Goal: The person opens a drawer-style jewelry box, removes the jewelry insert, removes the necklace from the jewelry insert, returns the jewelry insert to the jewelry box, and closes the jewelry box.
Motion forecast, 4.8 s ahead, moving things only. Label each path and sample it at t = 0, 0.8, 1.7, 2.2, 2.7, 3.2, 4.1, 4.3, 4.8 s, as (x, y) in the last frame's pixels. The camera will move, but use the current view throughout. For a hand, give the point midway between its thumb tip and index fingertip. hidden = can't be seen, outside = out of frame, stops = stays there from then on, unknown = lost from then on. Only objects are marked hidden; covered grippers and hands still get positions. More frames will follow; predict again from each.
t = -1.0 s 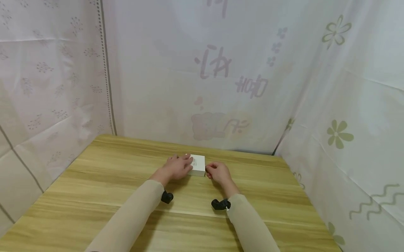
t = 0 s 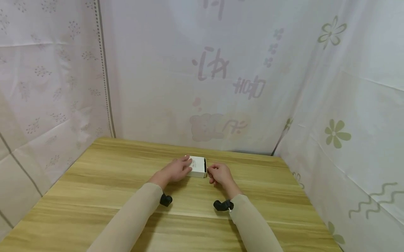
right hand: (215, 170) (216, 170) (217, 170) (220, 170) (223, 171) (226, 171) stops

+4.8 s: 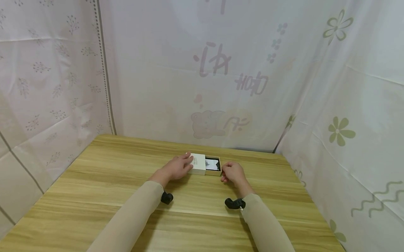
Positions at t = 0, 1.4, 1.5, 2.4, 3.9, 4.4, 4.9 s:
small white plastic pouch insert: (211, 165) (211, 165) (211, 165) (212, 164) (217, 155) (213, 153) (205, 153)
thin silver necklace: (207, 164) (207, 164) (207, 164) (207, 164) (213, 156) (209, 156) (200, 157)
right hand: (230, 169) (230, 169) (231, 169) (223, 162) (229, 154) (225, 152) (218, 153)

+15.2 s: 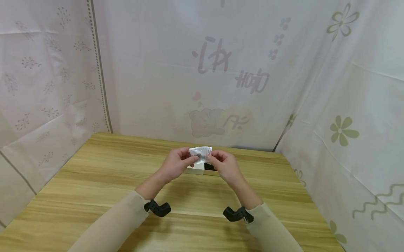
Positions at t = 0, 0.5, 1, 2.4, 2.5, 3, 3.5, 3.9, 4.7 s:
thin silver necklace: (200, 156) (201, 158) (204, 156) (223, 143) (224, 143) (232, 139) (239, 140) (240, 139) (250, 142)
left hand: (205, 158) (205, 158) (200, 157) (198, 156) stops
right hand: (214, 158) (212, 159) (216, 155) (232, 142) (233, 141) (241, 137) (247, 136) (249, 136) (259, 138)

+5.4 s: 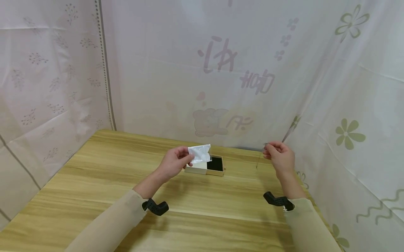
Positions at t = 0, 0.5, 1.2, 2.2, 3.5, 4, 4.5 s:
thin silver necklace: (264, 148) (268, 152) (262, 162) (258, 172) hidden (258, 174) (258, 174)
right hand: (273, 145) (277, 149) (271, 158) (268, 171) (245, 155) (225, 153) (219, 156)

